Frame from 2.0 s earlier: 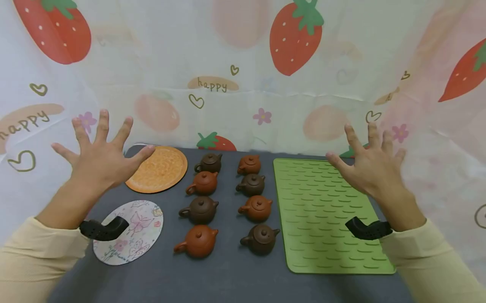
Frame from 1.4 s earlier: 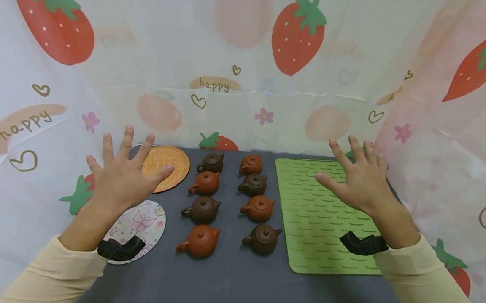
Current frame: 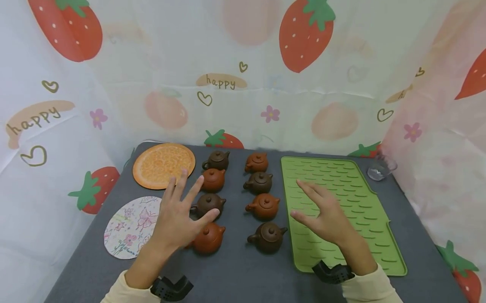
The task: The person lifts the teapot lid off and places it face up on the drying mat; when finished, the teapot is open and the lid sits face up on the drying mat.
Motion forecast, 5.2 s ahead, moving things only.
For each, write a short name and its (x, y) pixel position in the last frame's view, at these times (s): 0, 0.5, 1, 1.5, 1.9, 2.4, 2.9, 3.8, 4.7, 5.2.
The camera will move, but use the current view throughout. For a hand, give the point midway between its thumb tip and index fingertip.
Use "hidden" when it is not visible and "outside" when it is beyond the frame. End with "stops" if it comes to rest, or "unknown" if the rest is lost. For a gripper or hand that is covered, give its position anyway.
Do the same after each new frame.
dark brown teapot lid: (270, 232) (270, 232) (270, 232) (270, 232) (270, 232) (270, 232) (267, 230) (283, 225) (303, 227) (324, 230)
left hand: (210, 190) (220, 199) (230, 204) (241, 212) (250, 218) (254, 224) (256, 229) stops
right hand: (288, 195) (281, 203) (273, 210) (265, 217) (262, 223) (263, 226) (264, 226) (281, 217) (296, 220) (316, 224)

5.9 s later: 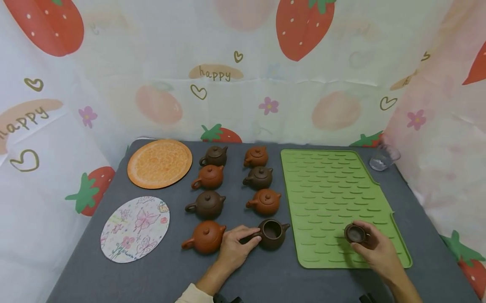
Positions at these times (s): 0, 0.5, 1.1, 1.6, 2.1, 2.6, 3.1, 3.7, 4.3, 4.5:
dark brown teapot lid: (355, 234) (371, 239) (374, 243) stops
left hand: (257, 227) (257, 227) (257, 227) (257, 226) (253, 222) (238, 217) (215, 216) (193, 220) (193, 229) (193, 231)
right hand: (341, 225) (356, 231) (360, 235) (361, 233) (370, 221) (359, 208) (330, 209) (297, 209) (263, 208) (251, 209)

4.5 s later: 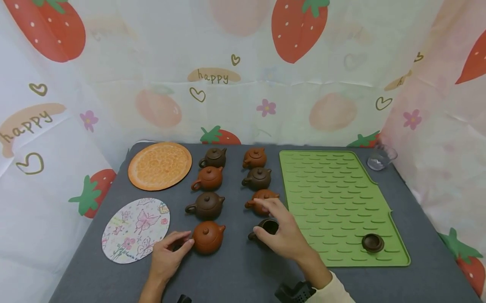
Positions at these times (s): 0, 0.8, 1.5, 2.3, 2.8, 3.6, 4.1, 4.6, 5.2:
red clay teapot lid: (207, 232) (207, 232) (206, 232) (203, 230) (216, 221) (248, 212) (270, 214) (295, 219) (318, 227)
right hand: (250, 209) (210, 218) (203, 225) (209, 224) (217, 210) (244, 205) (267, 208) (290, 213) (310, 219)

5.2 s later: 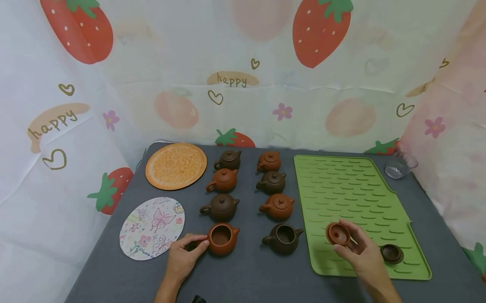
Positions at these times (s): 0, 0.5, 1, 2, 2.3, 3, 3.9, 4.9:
red clay teapot lid: (338, 234) (351, 241) (355, 246) (350, 244) stops
right hand: (326, 225) (338, 230) (342, 236) (340, 235) (347, 231) (330, 200) (289, 190) (275, 195)

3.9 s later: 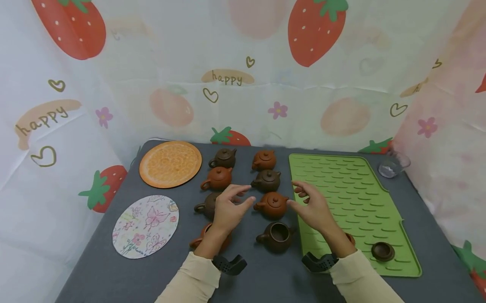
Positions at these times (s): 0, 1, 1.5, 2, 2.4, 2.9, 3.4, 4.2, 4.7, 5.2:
small red clay teapot lid: (275, 200) (275, 200) (274, 199) (274, 199) (281, 194) (292, 188) (307, 188) (338, 196) (352, 204) (363, 213)
left hand: (250, 189) (260, 197) stops
right hand: (283, 189) (269, 194) (269, 196) (271, 194) (277, 189) (287, 180) (300, 183) (327, 193) (339, 199) (349, 207)

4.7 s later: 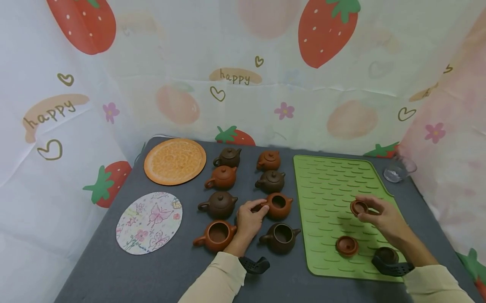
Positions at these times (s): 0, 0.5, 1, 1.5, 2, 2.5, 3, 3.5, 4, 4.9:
small red clay teapot lid: (359, 208) (370, 217) (372, 223) (373, 224) (377, 227) stops
left hand: (264, 199) (264, 198) (264, 199) (264, 198) (264, 188) (248, 177) (221, 183) (202, 188) (203, 194) (206, 198)
right hand: (344, 202) (353, 211) (357, 218) (357, 217) (362, 209) (361, 195) (346, 189) (324, 186) (300, 181) (246, 180)

